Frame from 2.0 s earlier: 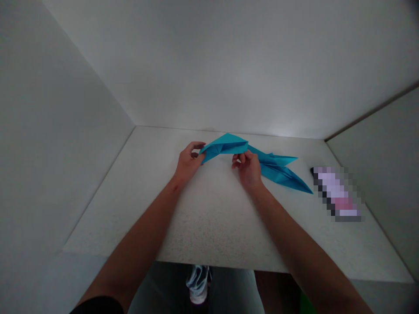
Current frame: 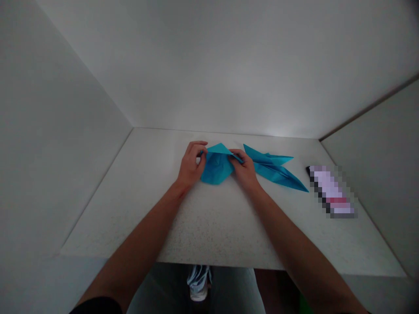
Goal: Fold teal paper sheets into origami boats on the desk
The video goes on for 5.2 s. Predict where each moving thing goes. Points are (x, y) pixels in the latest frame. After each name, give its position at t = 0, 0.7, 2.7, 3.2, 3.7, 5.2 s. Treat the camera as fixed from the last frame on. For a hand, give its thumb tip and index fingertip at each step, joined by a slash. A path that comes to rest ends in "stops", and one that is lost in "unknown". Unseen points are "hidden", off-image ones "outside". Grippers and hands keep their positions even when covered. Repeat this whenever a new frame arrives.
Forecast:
teal origami paper: (218, 163) (216, 165) (217, 152) (162, 191) (150, 196) (136, 190)
teal origami paper: (279, 176) (279, 176) (279, 176) (279, 176) (279, 176) (240, 152)
left hand: (204, 155)/(207, 152) (206, 160)/(202, 152) (182, 138)/(181, 139) (138, 153)/(126, 143) (165, 185)/(163, 174) (244, 149)/(242, 148)
right hand: (228, 156)/(226, 154) (225, 159)/(224, 149) (246, 146)/(240, 143) (230, 153)/(229, 153) (227, 154)/(226, 156) (216, 165)/(217, 170)

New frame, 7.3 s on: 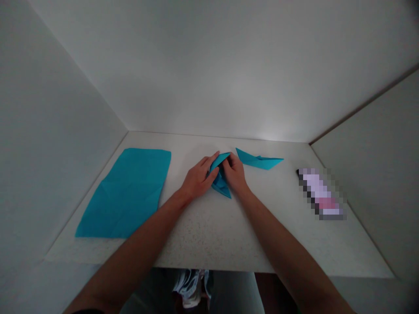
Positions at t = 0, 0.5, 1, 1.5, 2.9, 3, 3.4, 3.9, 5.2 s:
teal origami paper: (221, 174) (219, 173) (213, 173) (206, 188) (212, 181) (212, 183) (214, 184) (211, 184) (214, 169)
left hand: (217, 168)/(219, 151) (212, 161)/(213, 153) (206, 154)/(213, 158) (215, 167)/(213, 163) (210, 158)/(207, 156) (210, 160)/(208, 157) (211, 166)/(209, 162) (213, 165)/(209, 164) (201, 153)/(198, 158)
right hand: (221, 156)/(221, 161) (217, 157)/(221, 153) (215, 159)/(223, 155) (219, 156)/(222, 155) (214, 161)/(214, 157) (212, 162)/(214, 158) (213, 160)/(219, 164) (213, 160)/(218, 164) (218, 160)/(214, 156)

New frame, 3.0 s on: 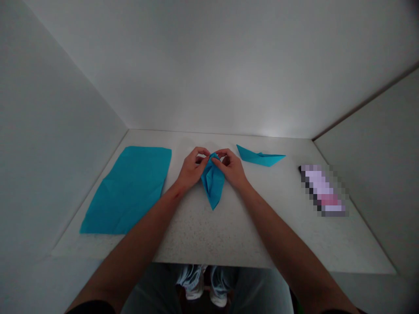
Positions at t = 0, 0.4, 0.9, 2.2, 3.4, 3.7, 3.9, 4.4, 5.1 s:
teal origami paper: (213, 181) (215, 182) (212, 182) (213, 166) (208, 150) (208, 151) (209, 152) (211, 152) (209, 158)
left hand: (210, 157)/(209, 155) (212, 163)/(210, 159) (213, 162)/(209, 162) (201, 150)/(198, 156) (186, 145)/(186, 157) (191, 145)/(188, 151) (208, 155)/(205, 155) (203, 152)/(201, 151) (198, 155)/(201, 152)
right hand: (213, 159)/(214, 155) (213, 157)/(220, 161) (213, 157)/(219, 162) (219, 158)/(215, 154) (224, 158)/(217, 150) (222, 155)/(220, 146) (222, 154)/(219, 147) (223, 152)/(221, 152) (222, 154)/(226, 148)

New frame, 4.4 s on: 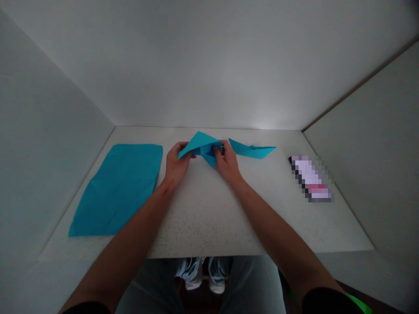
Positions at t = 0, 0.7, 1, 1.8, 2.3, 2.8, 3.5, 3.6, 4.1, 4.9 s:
teal origami paper: (202, 147) (200, 153) (203, 156) (221, 162) (221, 165) (222, 162) (220, 160) (220, 159) (205, 141) (200, 144)
left hand: (194, 147)/(192, 146) (190, 150)/(193, 147) (195, 155)/(201, 147) (211, 174)/(215, 148) (213, 176)/(216, 144) (218, 181)/(212, 141) (219, 200)/(208, 140) (220, 192)/(208, 140) (192, 146)/(198, 155) (183, 140)/(191, 143)
right hand: (214, 146)/(213, 146) (213, 148)/(218, 142) (211, 150)/(212, 147) (213, 151)/(218, 155) (209, 155)/(212, 147) unknown

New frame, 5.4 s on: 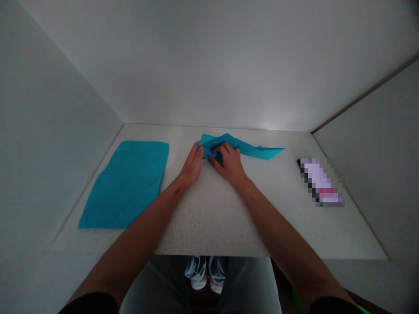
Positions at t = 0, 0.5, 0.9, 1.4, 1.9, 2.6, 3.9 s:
teal origami paper: (217, 145) (209, 141) (204, 154) (207, 153) (203, 149) (224, 210) (233, 214)
left hand: (203, 145)/(209, 144) (188, 136)/(192, 138) (182, 131)/(192, 136) (200, 144)/(205, 146) (183, 136)/(192, 138) (221, 204)/(216, 183) (219, 204)/(199, 176)
right hand: (210, 156)/(212, 154) (214, 157)/(216, 158) (214, 159)/(216, 159) (223, 148)/(224, 139) (233, 143)/(232, 135) (260, 208)/(255, 190) (262, 218)/(269, 194)

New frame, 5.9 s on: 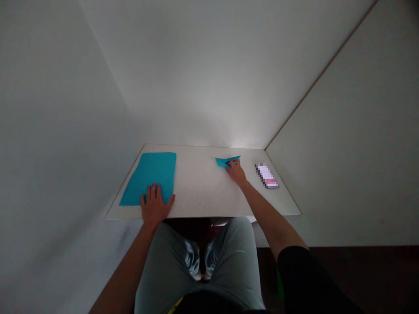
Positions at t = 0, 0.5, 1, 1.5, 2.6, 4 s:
teal origami paper: (227, 162) (208, 206) (210, 204) (212, 200) (225, 199) (199, 195)
left hand: (171, 195)/(158, 185) (206, 198)/(201, 189) (206, 195)/(212, 189) (206, 192)/(208, 189) (212, 200)/(215, 196) (193, 193)/(193, 196)
right hand: (227, 170)/(226, 165) (213, 206)/(209, 203) (210, 191)/(211, 195) (224, 193)/(223, 197) (216, 205)/(215, 215) (253, 186)/(255, 185)

